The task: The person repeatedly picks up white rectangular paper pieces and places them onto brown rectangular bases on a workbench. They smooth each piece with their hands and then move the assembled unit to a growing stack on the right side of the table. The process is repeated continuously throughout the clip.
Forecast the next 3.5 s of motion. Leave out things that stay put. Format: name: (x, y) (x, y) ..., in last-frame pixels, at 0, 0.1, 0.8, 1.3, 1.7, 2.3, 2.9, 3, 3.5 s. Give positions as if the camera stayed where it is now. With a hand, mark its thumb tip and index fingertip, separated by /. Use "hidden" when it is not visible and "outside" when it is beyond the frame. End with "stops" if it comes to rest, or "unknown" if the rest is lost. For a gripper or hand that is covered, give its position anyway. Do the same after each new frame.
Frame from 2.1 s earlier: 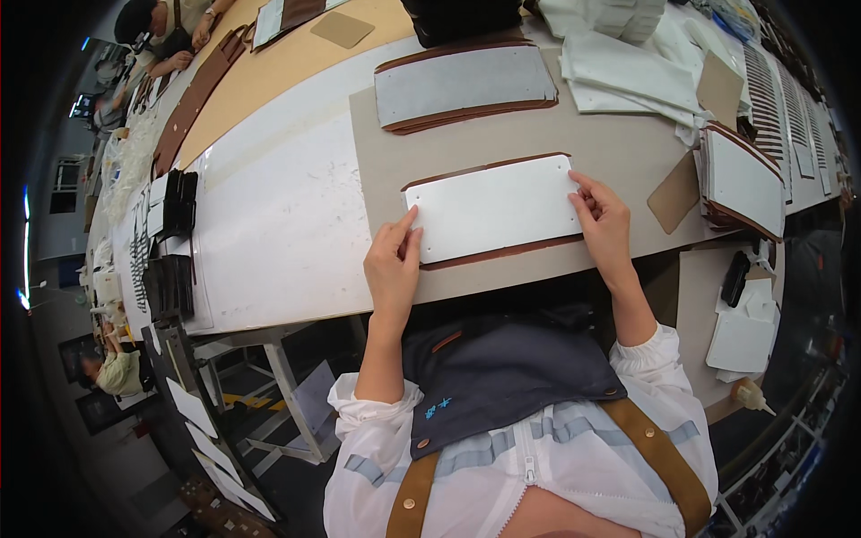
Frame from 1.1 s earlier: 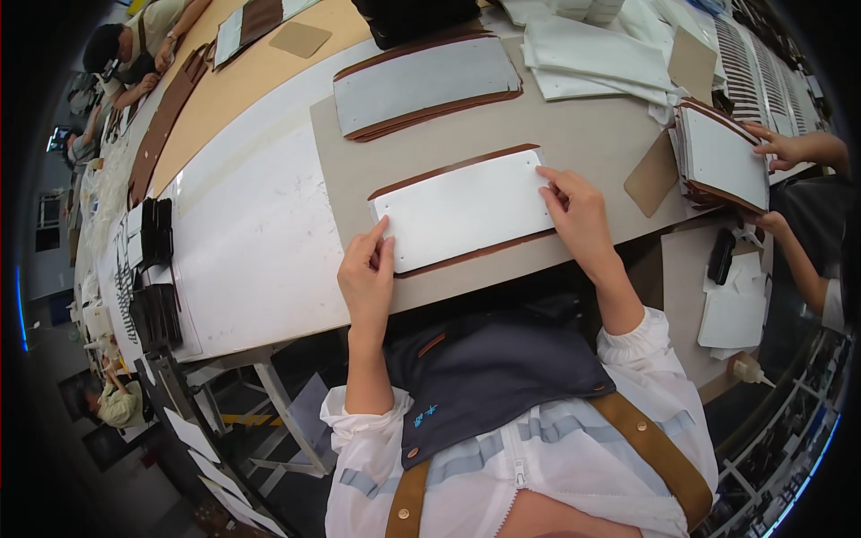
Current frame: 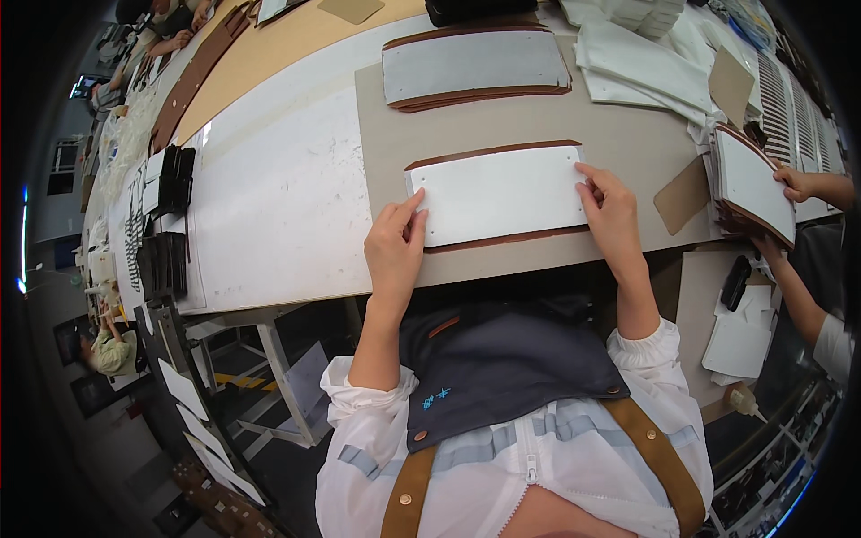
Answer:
white rectangular paper piece: (499, 195) (499, 195) (498, 193) (499, 191) (504, 188) (504, 188) (637, 160) (698, 168) (725, 184)
brown base with gray lining: (499, 196) (499, 196) (499, 196) (499, 196) (499, 196) (499, 196) (637, 162) (698, 170) (725, 186)
left hand: (423, 214)/(422, 193) (423, 215)/(423, 193) (425, 213)/(425, 190) (421, 217)/(424, 189) (494, 206)/(484, 161) (473, 177)/(455, 143) (447, 109)/(433, 88) (439, 93)/(421, 66) (391, 68)/(374, 69)
right hand: (581, 188)/(579, 167) (581, 188)/(579, 168) (580, 184)/(574, 165) (580, 188)/(572, 163) (495, 205)/(494, 159) (585, 165)/(591, 135) (710, 159)/(704, 153) (760, 170)/(759, 165) (572, 88)/(573, 72)

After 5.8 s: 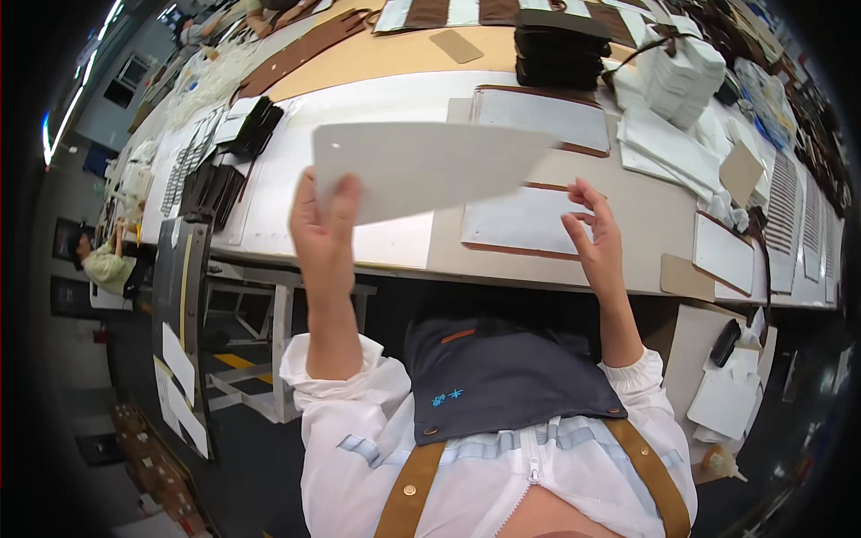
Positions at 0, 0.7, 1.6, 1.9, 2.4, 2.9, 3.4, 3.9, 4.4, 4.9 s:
white rectangular paper piece: (428, 165) (537, 230) (541, 219) stops
left hand: (345, 179)/(343, 175) (457, 231)/(455, 221) (468, 218)/(474, 206) (468, 218)/(473, 206) (468, 218)/(473, 206) (471, 218)/(476, 208) (472, 219)/(477, 208) (472, 221)/(478, 207) (468, 223)/(475, 201) (565, 261)/(570, 221)
right hand: (574, 210)/(575, 201) (610, 250)/(609, 250) (607, 241)/(605, 227) (604, 241)/(603, 228) (604, 241)/(602, 230) (606, 241)/(604, 229) (607, 240)/(604, 228) (604, 240)/(604, 229) (602, 241)/(602, 228) (610, 251)/(610, 237)

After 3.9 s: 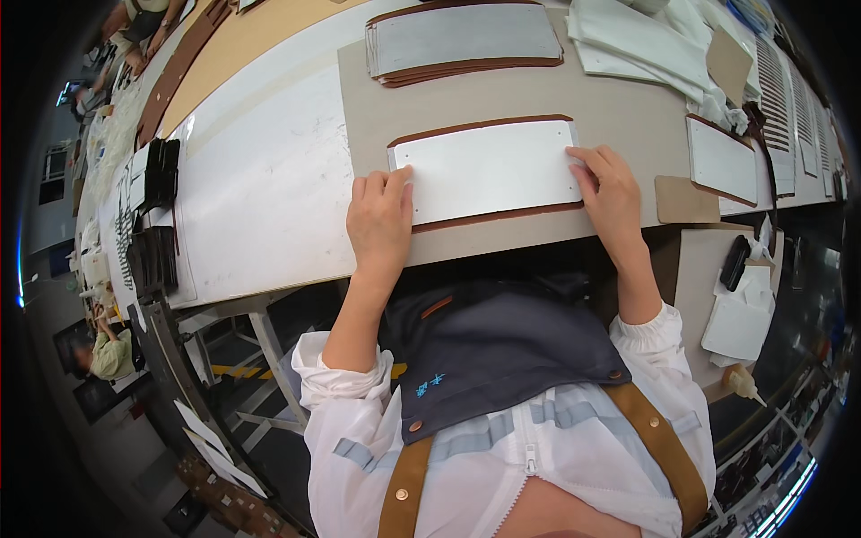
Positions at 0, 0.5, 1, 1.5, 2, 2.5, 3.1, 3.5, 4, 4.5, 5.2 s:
white rectangular paper piece: (487, 171) (489, 169) (492, 167) (492, 167) (492, 167) (492, 167) (567, 139) (720, 162) stops
brown base with gray lining: (486, 172) (486, 172) (486, 172) (486, 172) (486, 172) (486, 172) (563, 139) (716, 161) stops
brown base with gray lining: (464, 38) (464, 38) (464, 38) (464, 38) (464, 38) (464, 38) (464, 38) (464, 38) (464, 38) (460, 35) (479, 166)
left hand: (407, 189)/(409, 170) (404, 191)/(403, 164) (533, 204)/(529, 156) (536, 197)/(535, 154) (472, 177)/(460, 132) (448, 164)/(420, 123) (423, 121)/(418, 118) (442, 99)/(439, 81) (448, 64)/(444, 39) (439, 57)/(444, 52) (471, 227)/(487, 201)
right hand: (578, 168)/(574, 155) (574, 168)/(571, 153) (588, 180)/(584, 163) (584, 184)/(581, 162) (479, 182)/(483, 130) (566, 144)/(581, 109) (646, 124)/(637, 112) (764, 151)/(781, 157) (559, 156)/(569, 131) (561, 154)/(569, 131) (509, 211)/(511, 165)

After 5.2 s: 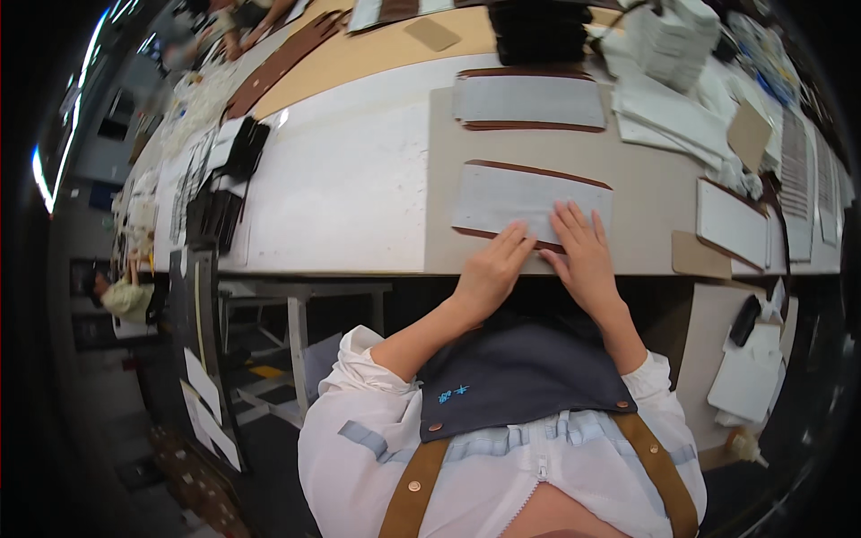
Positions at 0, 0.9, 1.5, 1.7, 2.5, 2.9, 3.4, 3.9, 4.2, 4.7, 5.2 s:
white rectangular paper piece: (203, 383) (193, 353) (491, 226) (505, 223) (542, 215) stops
left hand: (516, 256)/(533, 235) (198, 354)/(191, 355) (415, 228)/(410, 212) (432, 215)/(435, 200) (466, 211)/(456, 178) (470, 205)/(474, 188) stops
right hand: (549, 251)/(557, 211) (578, 235)/(575, 211) (592, 218)/(588, 206) (611, 222)/(605, 216) (618, 219)/(619, 206) (611, 213)/(614, 194) stops

